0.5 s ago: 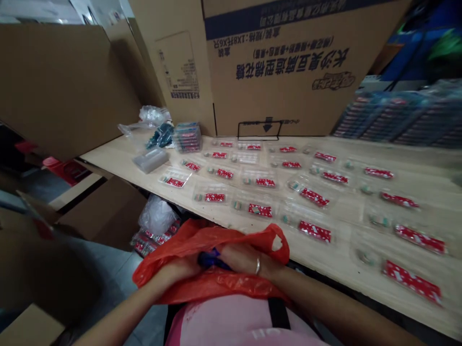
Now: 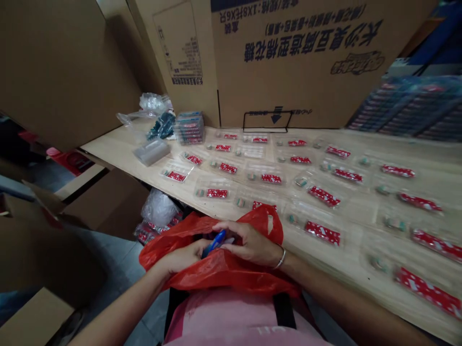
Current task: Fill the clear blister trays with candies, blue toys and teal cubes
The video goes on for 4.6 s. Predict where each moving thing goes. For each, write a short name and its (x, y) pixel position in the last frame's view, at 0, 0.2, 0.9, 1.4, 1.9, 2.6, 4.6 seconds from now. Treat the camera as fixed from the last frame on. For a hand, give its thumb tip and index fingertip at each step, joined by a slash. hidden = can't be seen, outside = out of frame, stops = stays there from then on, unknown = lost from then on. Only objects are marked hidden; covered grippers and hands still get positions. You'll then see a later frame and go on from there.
red plastic bag: (217, 264) (225, 247) (225, 247) (225, 247) (225, 247) (225, 247) (226, 236)
bunch of blue toy pens: (214, 244) (213, 230) (206, 202) (217, 196) (187, 190) hidden (203, 226)
blue toy pen: hidden (234, 223) (257, 198) (268, 185) stops
blue toy pen: hidden hidden hidden hidden hidden (224, 171) (201, 150)
blue toy pen: hidden hidden hidden hidden hidden (174, 175) (181, 166)
left hand: (223, 267)/(227, 262) (232, 252)/(235, 239) (220, 193)/(216, 194) (230, 190)/(226, 191) (194, 179)/(192, 173) (181, 166)/(181, 168) (207, 232)/(209, 234)
right hand: (222, 247)/(213, 236) (245, 215)/(241, 211) (256, 175)/(253, 173) (225, 182)/(224, 183) (227, 168)/(226, 169) (223, 173)/(221, 169) (231, 231)/(225, 233)

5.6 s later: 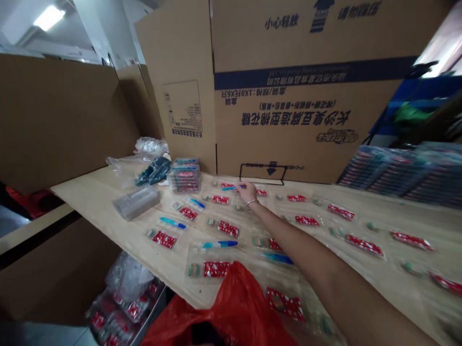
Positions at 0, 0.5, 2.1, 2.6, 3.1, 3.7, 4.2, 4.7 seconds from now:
red plastic bag: (220, 315) (220, 315) (220, 315) (220, 315) (220, 315) (220, 315) (220, 315) outside
bunch of blue toy pens: (201, 313) (201, 296) (210, 252) (199, 259) (187, 267) (223, 240) hidden hidden
blue toy pen: hidden hidden hidden (273, 172) (258, 182) stops
right hand: (235, 183)/(234, 184) (212, 227)/(211, 229) (217, 251)/(214, 238) (264, 171)/(262, 172) (263, 177)/(263, 173) (228, 243)/(219, 223) (266, 193)/(266, 194) outside

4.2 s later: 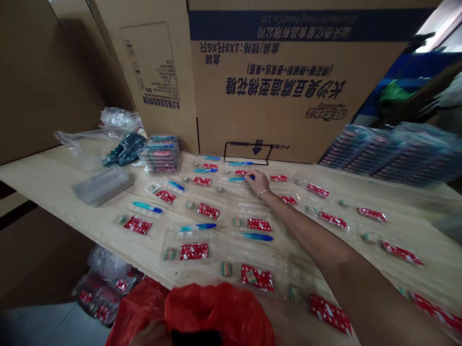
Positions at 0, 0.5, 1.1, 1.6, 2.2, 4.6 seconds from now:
red plastic bag: (199, 315) outside outside outside stops
right hand: (246, 175)/(247, 176) outside (231, 331)/(230, 335) (247, 259)/(241, 259) (231, 295)/(222, 292) (379, 300)/(376, 292)

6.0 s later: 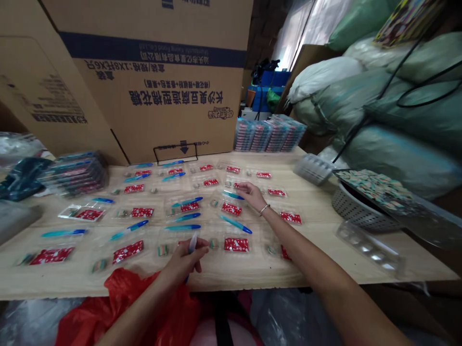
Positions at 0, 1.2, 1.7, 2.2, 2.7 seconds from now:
red plastic bag: (130, 309) (130, 309) (130, 309) (130, 309) (121, 345)
bunch of blue toy pens: (191, 252) hidden hidden (119, 327) (90, 345)
left hand: (209, 248)/(208, 249) (166, 262)/(163, 258) unknown
right hand: (235, 192)/(237, 190) (237, 168)/(236, 168) (228, 175)/(226, 174) (197, 224)/(195, 227) (165, 281)/(161, 294)

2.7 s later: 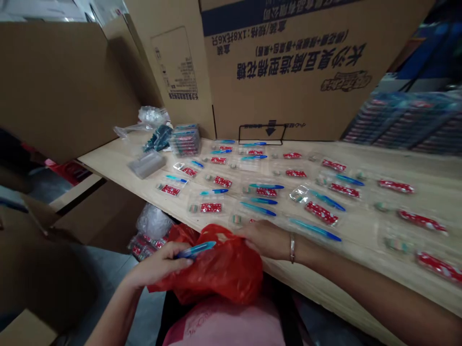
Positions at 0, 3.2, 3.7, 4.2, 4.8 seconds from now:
bunch of blue toy pens: (195, 251) hidden hidden hidden (218, 255)
right hand: (242, 241)/(237, 248) (374, 161)/(378, 158) (367, 185)/(357, 184) (236, 269)/(237, 269) (227, 261)/(223, 248)

